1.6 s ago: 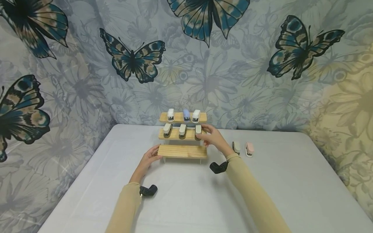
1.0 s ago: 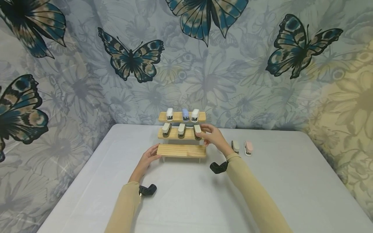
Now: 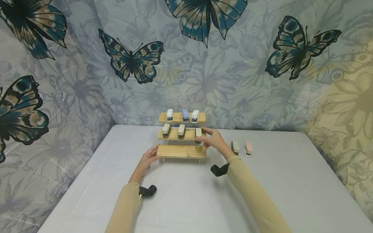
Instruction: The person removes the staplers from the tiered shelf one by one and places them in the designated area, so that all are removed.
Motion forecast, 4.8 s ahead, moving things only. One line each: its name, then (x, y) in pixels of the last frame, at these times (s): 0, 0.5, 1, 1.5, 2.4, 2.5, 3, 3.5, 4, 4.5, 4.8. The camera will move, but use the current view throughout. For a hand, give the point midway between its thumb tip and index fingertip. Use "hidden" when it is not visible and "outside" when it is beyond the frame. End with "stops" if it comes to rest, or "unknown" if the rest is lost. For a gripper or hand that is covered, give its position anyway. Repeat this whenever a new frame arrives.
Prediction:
cream and olive mini stapler: (198, 134) (200, 136) (208, 142) (217, 151) (225, 159) stops
right hand: (203, 132) (204, 135) (212, 140) (222, 149) (230, 158) (230, 159) (229, 159) (229, 159) (230, 159) (234, 150) (229, 142)

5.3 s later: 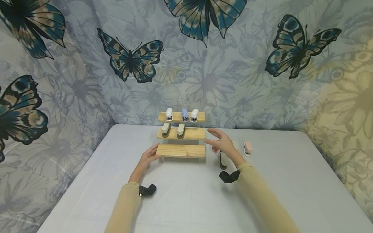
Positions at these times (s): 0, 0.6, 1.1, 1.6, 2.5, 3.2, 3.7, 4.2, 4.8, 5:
cream and olive mini stapler: (181, 131) (181, 131) (181, 131) (181, 131) (181, 130) (185, 132) (189, 134) (194, 139) (207, 145) (213, 147)
right hand: (211, 135) (199, 133) (195, 132) (190, 131) (187, 129) (190, 132) (194, 134) (200, 138) (212, 144) (218, 146)

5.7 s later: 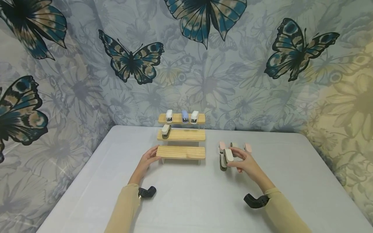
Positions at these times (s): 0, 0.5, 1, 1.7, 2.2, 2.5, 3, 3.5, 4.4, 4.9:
cream and olive mini stapler: (228, 157) (233, 159) (237, 162) stops
right hand: (234, 156) (239, 158) (243, 160) (244, 162) (243, 162) (244, 162) (244, 161) (243, 152) (213, 138) (194, 139)

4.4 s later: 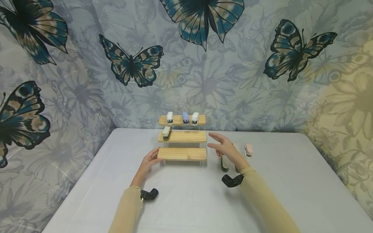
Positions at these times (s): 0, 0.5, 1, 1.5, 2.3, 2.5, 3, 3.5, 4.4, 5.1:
cream and olive mini stapler: (167, 133) (167, 133) (167, 133) (167, 133) (167, 132) (167, 133) (169, 135) (172, 138) (184, 144) (200, 153)
right hand: (213, 138) (195, 141) (184, 138) (176, 132) (172, 129) (172, 130) (174, 134) (177, 137) (189, 142) (206, 150)

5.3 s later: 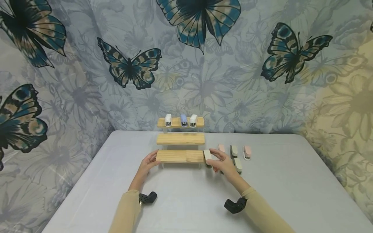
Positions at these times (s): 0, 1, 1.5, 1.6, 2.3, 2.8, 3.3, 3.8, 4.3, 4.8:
cream and olive mini stapler: (207, 157) (243, 165) (253, 168) (253, 168) (250, 167) stops
right hand: (213, 155) (250, 162) (260, 165) (260, 166) (258, 165) (258, 165) (258, 165) (260, 160) (258, 147) (241, 135)

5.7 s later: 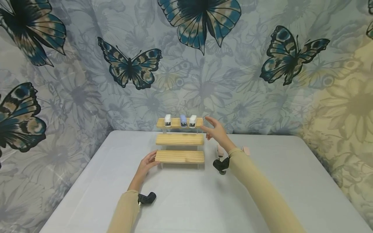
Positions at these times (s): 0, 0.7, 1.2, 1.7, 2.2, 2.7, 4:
white mini stapler: (192, 121) (193, 120) (193, 121) (195, 123) (198, 126) (204, 132) (224, 176)
right hand: (208, 121) (198, 118) (196, 119) (199, 121) (202, 124) (207, 130) (229, 175)

